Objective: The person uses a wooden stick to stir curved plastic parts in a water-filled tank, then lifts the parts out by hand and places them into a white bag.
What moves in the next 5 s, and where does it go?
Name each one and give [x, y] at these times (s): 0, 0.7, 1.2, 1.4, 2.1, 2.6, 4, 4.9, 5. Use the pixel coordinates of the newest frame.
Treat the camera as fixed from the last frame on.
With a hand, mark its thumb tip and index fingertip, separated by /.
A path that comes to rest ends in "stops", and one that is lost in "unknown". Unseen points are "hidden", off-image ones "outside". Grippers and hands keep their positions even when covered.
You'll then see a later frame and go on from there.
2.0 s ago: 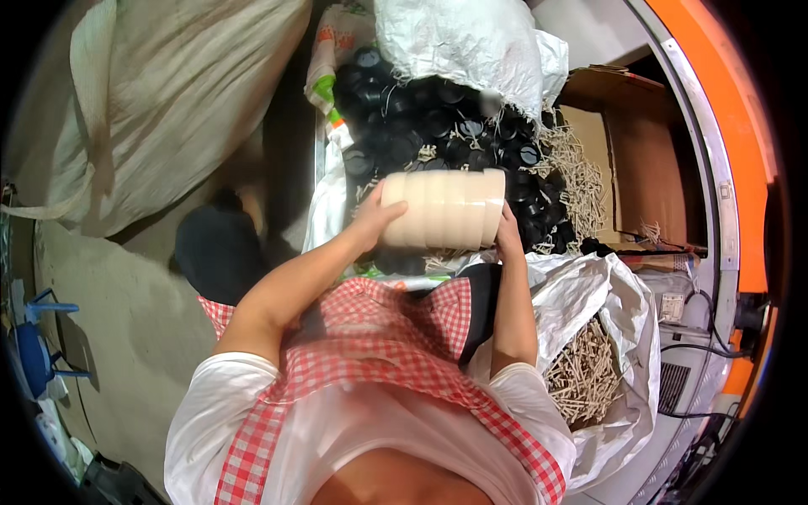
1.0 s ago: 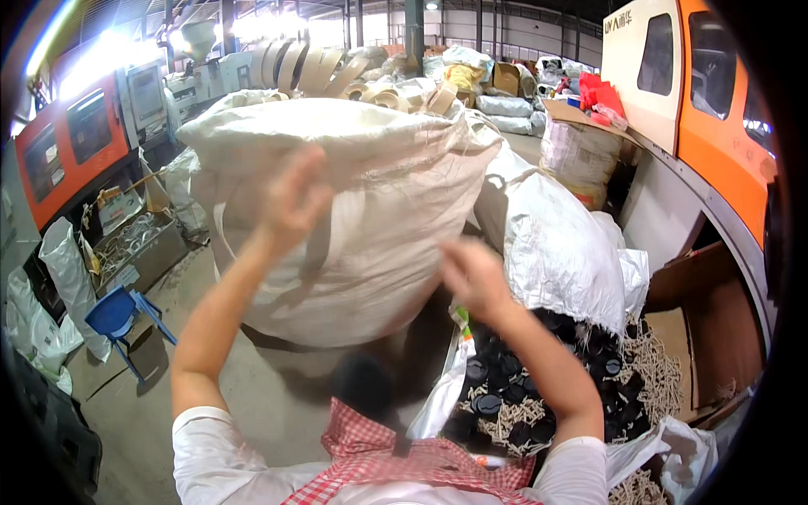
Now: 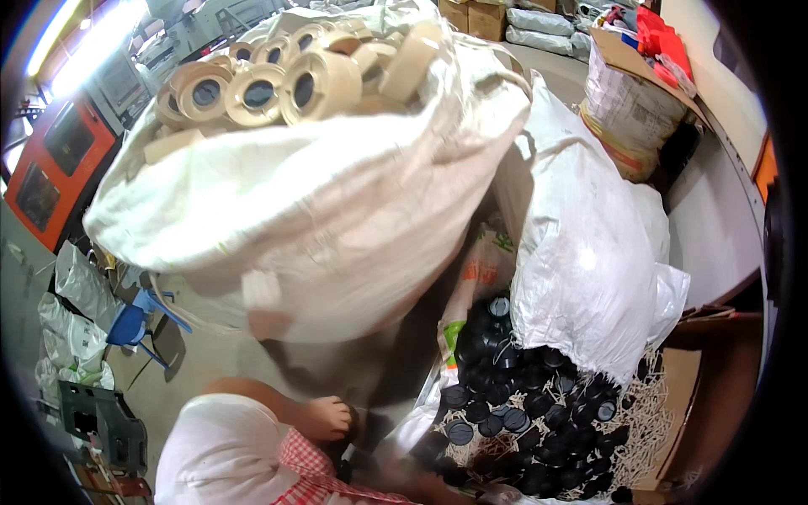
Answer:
large white bulk bag of beige rings: [309, 177] [318, 150] [313, 154] [308, 154] [339, 152] [339, 159] [324, 110] stops
left hand: [339, 437]/[343, 430] [179, 227]/[181, 194] [136, 269]/[156, 270] [140, 197]/[164, 194] [298, 108]/[268, 118] [316, 94]/[323, 99] unknown
right hand: [399, 456]/[400, 448] [423, 165]/[472, 157] [427, 18]/[440, 20] [405, 23]/[427, 39] [535, 46]/[542, 44] outside [87, 220]/[86, 222] [129, 221]/[133, 222] [130, 216]/[136, 218]

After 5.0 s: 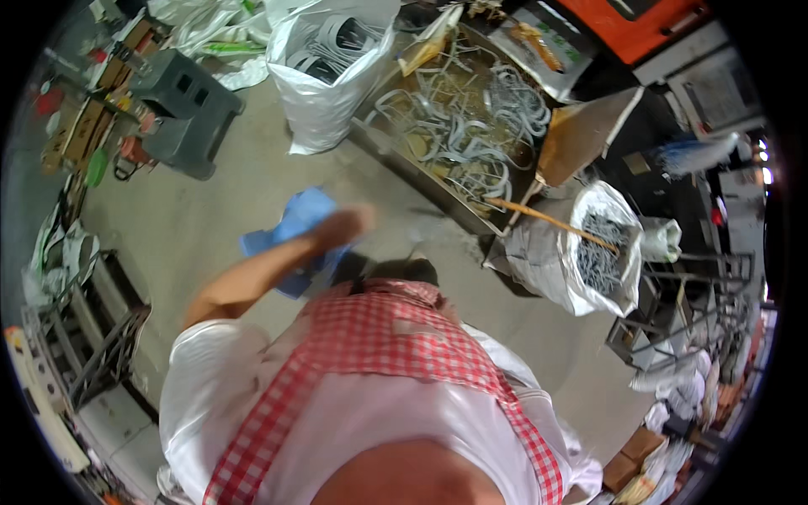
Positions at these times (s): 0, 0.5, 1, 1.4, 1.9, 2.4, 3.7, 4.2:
long wooden stick: [552, 222] [552, 222] [552, 222] [541, 240] [527, 223] [528, 240] [537, 147] [516, 145]
left hand: [372, 226]/[376, 222] [408, 239]/[407, 239] [349, 174]/[347, 175] [381, 163]/[383, 153] [389, 165]/[390, 158] [385, 163]/[387, 156] [415, 183]/[421, 179] [413, 191]/[418, 189]
right hand: [431, 301]/[435, 296] [475, 273]/[469, 276] [504, 296]/[493, 296] [566, 241]/[578, 251] [569, 247]/[564, 242] [533, 271]/[549, 281] [532, 125]/[535, 126] [499, 127]/[501, 127]

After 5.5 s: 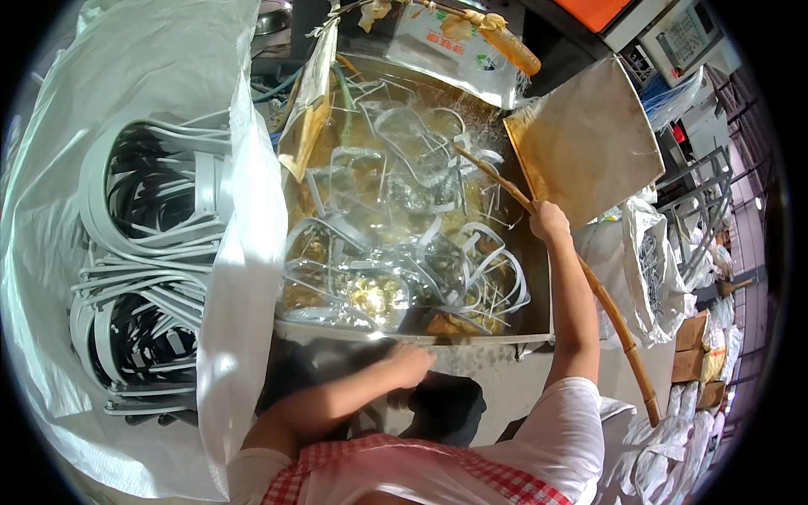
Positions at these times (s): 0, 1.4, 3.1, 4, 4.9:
long wooden stick: [574, 256] [574, 271] [569, 302] [575, 275] [639, 429]
left hand: [425, 371]/[428, 359] [423, 378]/[428, 368] [425, 382]/[429, 370] [422, 390]/[423, 378] [383, 380]/[388, 359]
right hand: [538, 214]/[534, 206] [527, 229]/[521, 218] [545, 253]/[544, 228] [481, 229]/[466, 216] [648, 365]/[657, 351]

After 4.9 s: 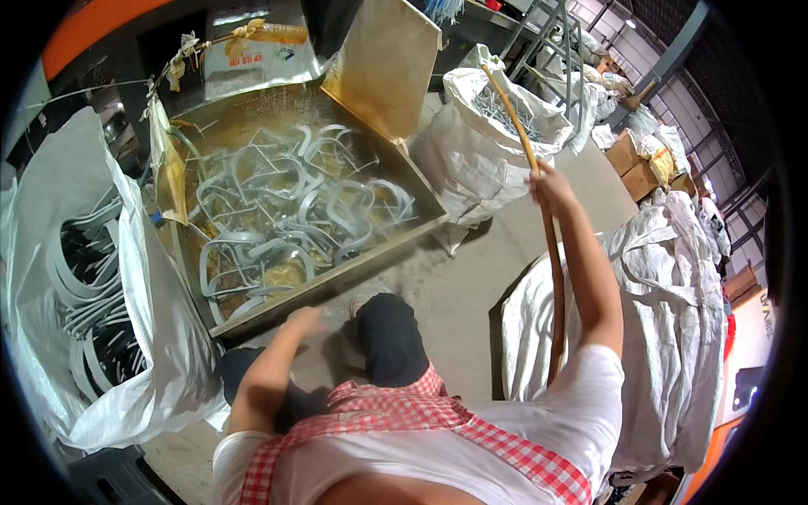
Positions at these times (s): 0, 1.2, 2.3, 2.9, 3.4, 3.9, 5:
long wooden stick: [547, 212] [495, 139] [487, 140] stops
bunch of gray curved plastic handles: hidden hidden [215, 277] [237, 284] [246, 264] [259, 234] [253, 224]
left hand: [326, 331]/[321, 314] [318, 339]/[311, 330] [334, 302]/[332, 298] [342, 317]/[340, 311] [326, 293]/[323, 287] [233, 235]/[243, 226] [274, 248]/[262, 233]
right hand: [531, 170]/[536, 157] [517, 121]/[495, 116] [250, 318]/[226, 297] [262, 315]/[263, 310] [262, 255]/[254, 253] [281, 245]/[273, 232] [264, 217]/[249, 210]

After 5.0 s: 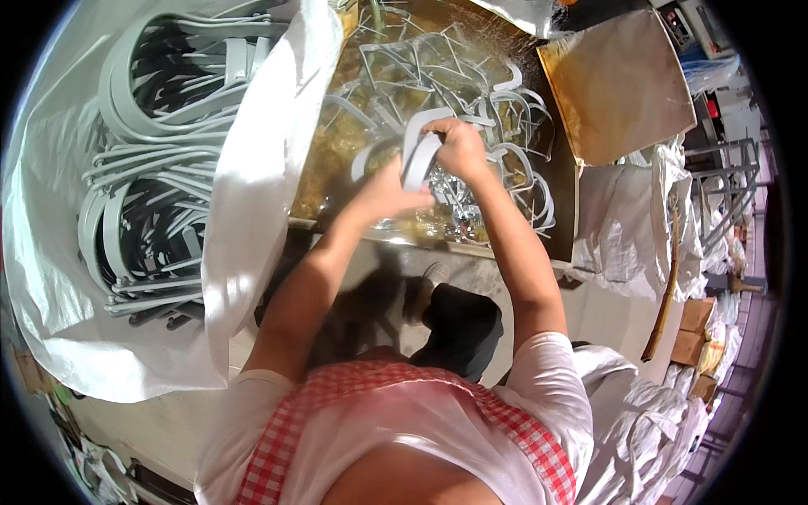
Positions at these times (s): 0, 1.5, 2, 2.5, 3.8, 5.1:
bunch of gray curved plastic handles: [420, 149] [408, 184] [430, 255] [354, 151] [375, 169] [347, 138]
left hand: [431, 198]/[425, 167] [341, 251]/[378, 208] [362, 293]/[414, 252] [376, 182]/[363, 178] [349, 135]/[375, 126] [375, 165]/[382, 144]
right hand: [434, 149]/[424, 129] [483, 168]/[458, 162] [483, 154]/[466, 147] [516, 172]/[530, 153] [455, 188]/[450, 183] [463, 227]/[463, 221]

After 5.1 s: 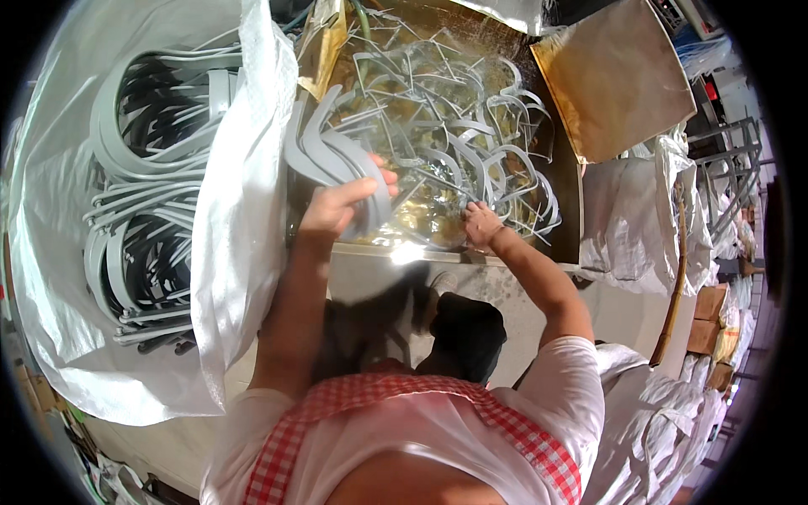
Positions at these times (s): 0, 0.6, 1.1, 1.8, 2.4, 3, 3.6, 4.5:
bunch of gray curved plastic handles: [338, 158] [380, 157] [424, 188] [426, 208] [429, 121] [414, 131] [374, 132] [422, 129]
left hand: [368, 183]/[375, 161] [424, 197]/[419, 167] [448, 240]/[460, 214] [374, 147]/[413, 154] [412, 163]/[381, 133] [380, 162]/[382, 164] [375, 161]/[374, 166] [401, 186]/[390, 169]
right hand: [467, 235]/[468, 229] [430, 169]/[421, 152] [427, 158]/[414, 124] [433, 172]/[427, 153] [469, 141]/[471, 136] [511, 156]/[445, 132] [536, 163]/[533, 156] [721, 219]/[740, 227]

